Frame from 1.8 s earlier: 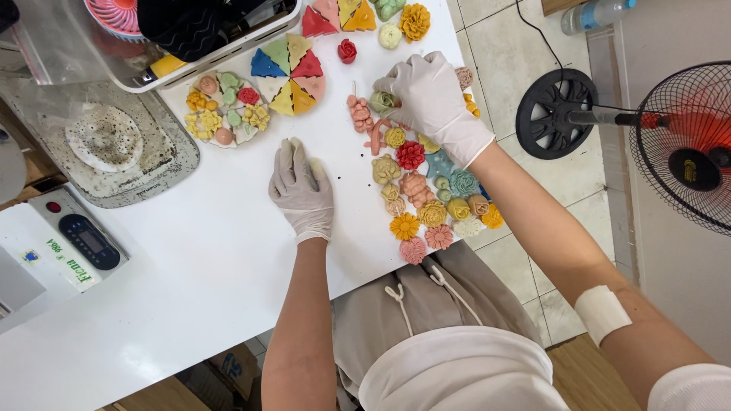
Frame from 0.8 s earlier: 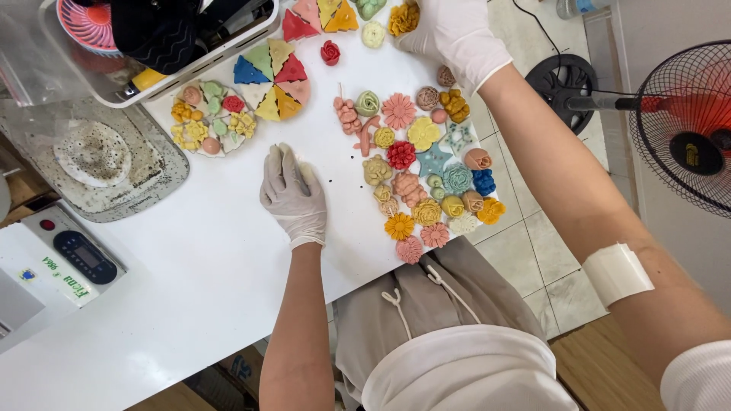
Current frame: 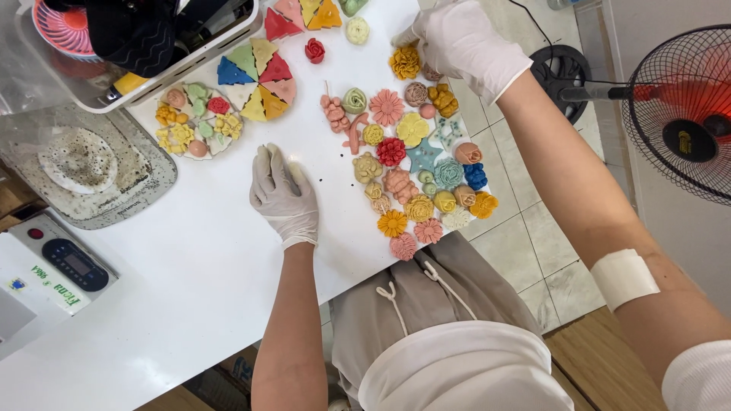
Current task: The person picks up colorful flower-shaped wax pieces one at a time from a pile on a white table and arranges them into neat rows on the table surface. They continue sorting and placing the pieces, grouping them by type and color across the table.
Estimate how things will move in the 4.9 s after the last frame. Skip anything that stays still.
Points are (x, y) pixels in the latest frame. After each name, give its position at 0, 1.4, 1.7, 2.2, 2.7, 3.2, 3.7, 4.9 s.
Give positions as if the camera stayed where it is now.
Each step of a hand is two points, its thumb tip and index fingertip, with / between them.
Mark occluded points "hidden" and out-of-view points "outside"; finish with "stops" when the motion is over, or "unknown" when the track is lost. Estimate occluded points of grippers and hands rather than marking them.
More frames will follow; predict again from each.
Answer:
cream round wax flower: (356, 31) (426, 48) stops
green wax teddy bear: (352, 5) (352, 5) (352, 5) (353, 3) (354, 2) (364, 67) (366, 69) (371, 73)
right hand: (427, 50)/(404, 37) (441, 50)/(422, 28) (445, 39)/(421, 21) unknown

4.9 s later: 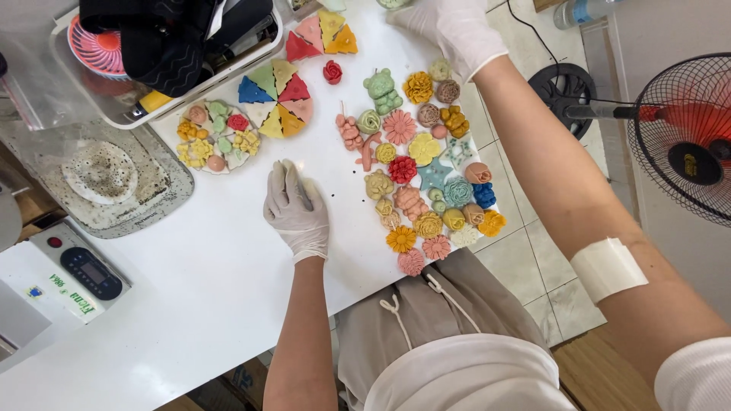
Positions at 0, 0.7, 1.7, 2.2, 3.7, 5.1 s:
small red wax rose: (332, 72) (332, 72) (333, 73) (398, 64) hidden (411, 17)
pale green flat wax piece: (394, 3) (426, 38) (415, 37) stops
half circle of colorful wax wedges: (321, 35) (321, 35) (321, 35) (321, 35) (319, 29) outside
left hand: (307, 183)/(287, 164) (308, 184)/(288, 164) (308, 185)/(288, 164) (307, 184)/(288, 164) (318, 61)/(280, 18) (375, 25)/outside
right hand: (391, 18)/outside (426, 68)/(435, 21) (337, 81)/(331, 58) (405, 77)/(393, 56) (341, 49)/(337, 11) (403, 21)/outside

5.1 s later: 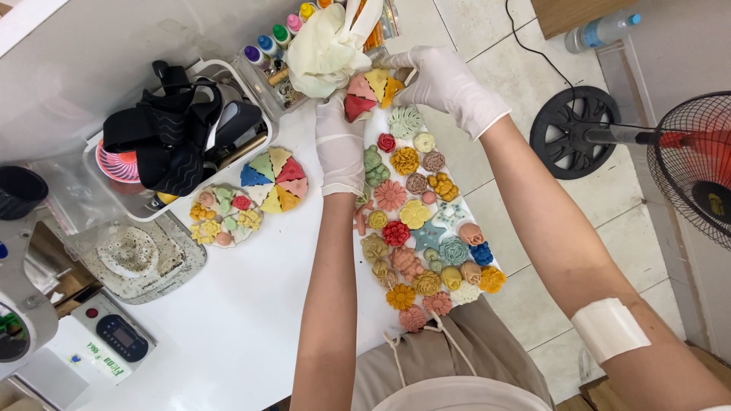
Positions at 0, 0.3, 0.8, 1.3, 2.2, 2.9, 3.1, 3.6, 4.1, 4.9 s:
half circle of colorful wax wedges: (372, 91) (375, 83) (376, 79) (380, 78) (377, 77) (381, 87) (382, 87) (378, 81) (378, 77) (381, 75)
left hand: (368, 115)/(346, 85) (367, 103)/(353, 73) (367, 100)/(354, 67) (365, 99)/(352, 66) (366, 103)/(347, 94) (365, 107)/(334, 87) (368, 108)/(343, 85) (364, 99)/(343, 81) (362, 90)/(342, 78) (362, 96)/(347, 85)
right hand: (394, 110)/(381, 67) (399, 104)/(390, 58) (399, 102)/(399, 60) (395, 103)/(395, 59) (385, 107)/(377, 49) (387, 117)/(385, 52) (391, 119)/(383, 53) (388, 112)/(379, 56) (378, 102)/(381, 49) (412, 76)/(401, 54)

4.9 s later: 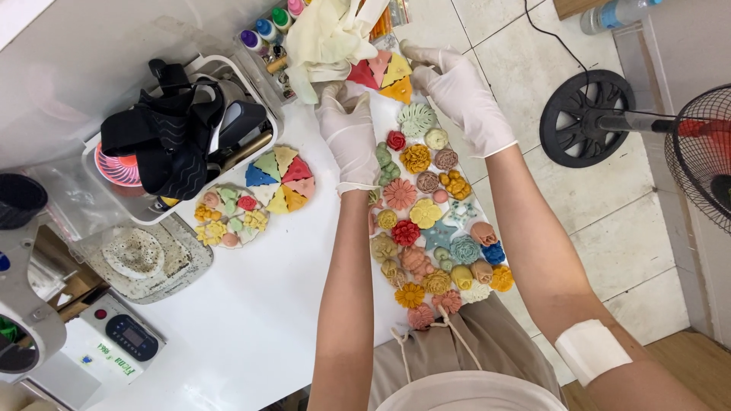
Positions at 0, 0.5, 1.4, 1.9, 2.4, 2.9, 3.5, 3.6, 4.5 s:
full circle of colorful wax wedges: (280, 180) (280, 180) (275, 190) (276, 185) (277, 182) (277, 180) (292, 169) (297, 162) (316, 128)
left hand: (363, 95)/(348, 84) (385, 100)/(353, 86) (292, 214)/(236, 175) (280, 205)/(237, 172) (284, 207)/(237, 170) (287, 209)/(240, 169) (310, 199)/(260, 162) (313, 190)/(266, 157) (336, 163)/(281, 116)
right hand: (415, 75)/(404, 52) (414, 77)/(408, 63) (316, 223)/(295, 148) (304, 198)/(287, 134) (303, 189)/(286, 140) (305, 200)/(284, 140) (328, 188)/(289, 120) (335, 179)/(295, 114) (340, 136)/(316, 86)

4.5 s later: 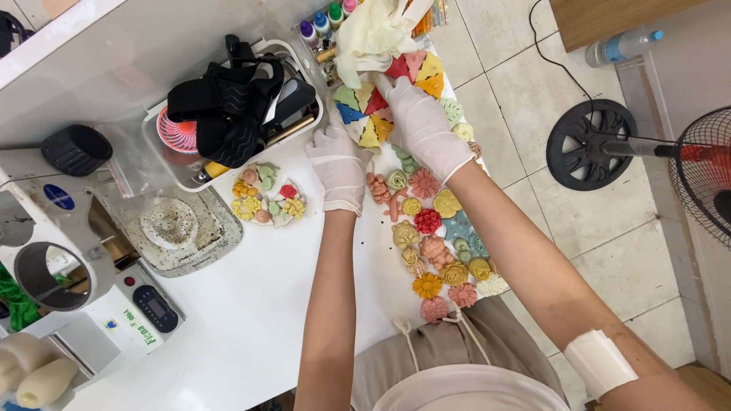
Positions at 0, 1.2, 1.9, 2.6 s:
left hand: (375, 152)/(331, 103) (377, 136)/(337, 92) (383, 138)/(333, 95) (380, 144)/(336, 109)
right hand: (386, 124)/(372, 73) (394, 134)/(394, 77) (393, 132)/(388, 76) (392, 137)/(387, 75)

